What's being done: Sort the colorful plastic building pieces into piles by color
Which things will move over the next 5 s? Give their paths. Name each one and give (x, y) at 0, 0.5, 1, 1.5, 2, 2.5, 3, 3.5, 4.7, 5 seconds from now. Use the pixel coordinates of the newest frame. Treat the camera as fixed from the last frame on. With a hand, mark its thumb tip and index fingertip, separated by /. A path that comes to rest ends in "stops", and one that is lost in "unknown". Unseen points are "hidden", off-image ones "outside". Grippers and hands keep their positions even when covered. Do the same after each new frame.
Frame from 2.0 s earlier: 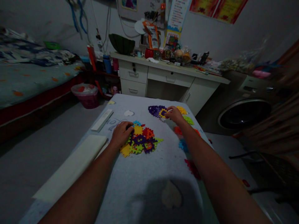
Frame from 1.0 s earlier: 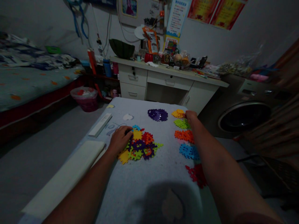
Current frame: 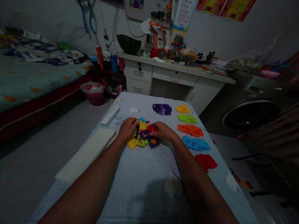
small orange piece: hidden (154, 136) (191, 124) (194, 129) hidden hidden hidden hidden hidden hidden
purple open frame piece: (154, 142) (154, 142) (154, 142) (154, 142) (154, 142) (154, 149) (159, 123) (163, 108) hidden hidden
left hand: (138, 121)/(139, 122) (138, 121)/(139, 122) (138, 122)/(139, 122) (138, 122)/(139, 122) (139, 122)/(139, 122) (138, 123)/(139, 122) (138, 123)/(139, 122) (138, 123)/(139, 122) (134, 125)/(139, 122) (134, 126)/(139, 122)
right hand: (150, 135)/(150, 128) (154, 132)/(152, 126) (193, 122)/(193, 121) (197, 127)/(196, 126) (168, 128)/(167, 126) (156, 143)/(155, 143) (162, 123)/(162, 121) (168, 107)/(167, 105) (144, 129)/(142, 122) (148, 126)/(145, 125)

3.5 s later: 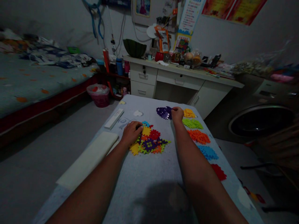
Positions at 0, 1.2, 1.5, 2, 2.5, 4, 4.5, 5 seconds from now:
yellow square piece: (146, 131) (146, 131) (147, 133) (160, 118) (189, 112) hidden hidden hidden
red square piece: (155, 134) (155, 134) (155, 134) (155, 134) (155, 134) (155, 134) (159, 132) (165, 129)
right hand: (173, 111)/(171, 109) (148, 133)/(146, 126) (151, 131)/(148, 129) (164, 119)/(164, 117) (193, 109)/(191, 108) (158, 134)/(156, 129) (162, 130)/(161, 128) (168, 125)/(166, 122)

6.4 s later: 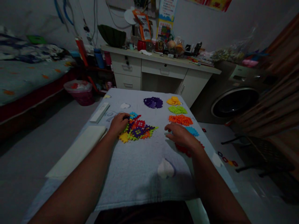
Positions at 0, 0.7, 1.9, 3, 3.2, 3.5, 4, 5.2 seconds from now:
purple window square piece: (138, 133) (149, 126) (154, 102) hidden hidden hidden hidden hidden
blue window square piece: (133, 115) (133, 115) (133, 115) (145, 110) (163, 115) (186, 125) (188, 129) hidden
orange toothed piece: (146, 135) (146, 135) (146, 135) (146, 135) (146, 135) (146, 135) (146, 135) (154, 132)
left hand: (127, 121)/(130, 116) (132, 117)/(132, 118) (135, 120)/(136, 117) (135, 120)/(136, 118) (135, 121)/(136, 119) (135, 122)/(135, 118) (138, 136)/(136, 120) (140, 140)/(137, 123)
right hand: (167, 136)/(164, 132) (154, 129)/(150, 128) (157, 102)/(156, 100) (150, 111)/(146, 108) (167, 113)/(164, 111) (189, 124)/(187, 122) (191, 127)/(188, 127) (153, 136)/(152, 132)

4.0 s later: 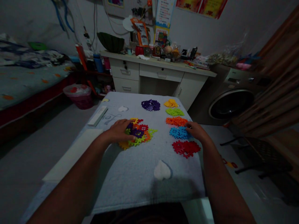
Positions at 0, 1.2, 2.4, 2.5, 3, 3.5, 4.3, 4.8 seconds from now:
orange toothed piece: (147, 136) (151, 134) (177, 117) (177, 118) (174, 120) (172, 121) hidden hidden
lime green piece: hidden hidden (146, 131) (146, 131) (146, 131) (146, 131) (149, 125) (174, 109)
left hand: (135, 138)/(133, 122) (137, 142)/(134, 125) stops
right hand: (187, 129)/(184, 128) (150, 138)/(149, 134) (180, 115)/(179, 115) (180, 116)/(179, 116) (179, 116)/(177, 117) (176, 116)/(174, 116) (152, 125)/(150, 125) (177, 108)/(177, 107)

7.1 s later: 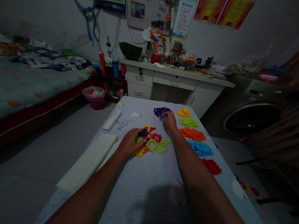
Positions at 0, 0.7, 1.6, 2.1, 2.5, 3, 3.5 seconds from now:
solid purple square piece: (143, 133) (142, 133) (141, 131) (159, 115) (177, 118) (168, 114) hidden
left hand: (145, 140)/(144, 132) (137, 134)/(139, 129) (137, 134)/(139, 129) (139, 133)/(139, 128) stops
right hand: (165, 120)/(163, 115) (159, 121)/(156, 119) (146, 131)/(143, 131) (163, 115)/(160, 114) (181, 118)/(180, 117) (174, 116)/(171, 115) (164, 122)/(162, 119)

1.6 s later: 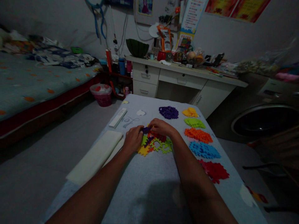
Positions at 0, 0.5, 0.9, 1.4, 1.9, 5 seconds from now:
solid purple square piece: (146, 130) (165, 114) (183, 118) (173, 114) hidden hidden
right hand: (151, 130)/(148, 129) (169, 115)/(166, 114) (188, 119)/(186, 117) (179, 116)/(177, 114) (169, 121)/(167, 118) unknown

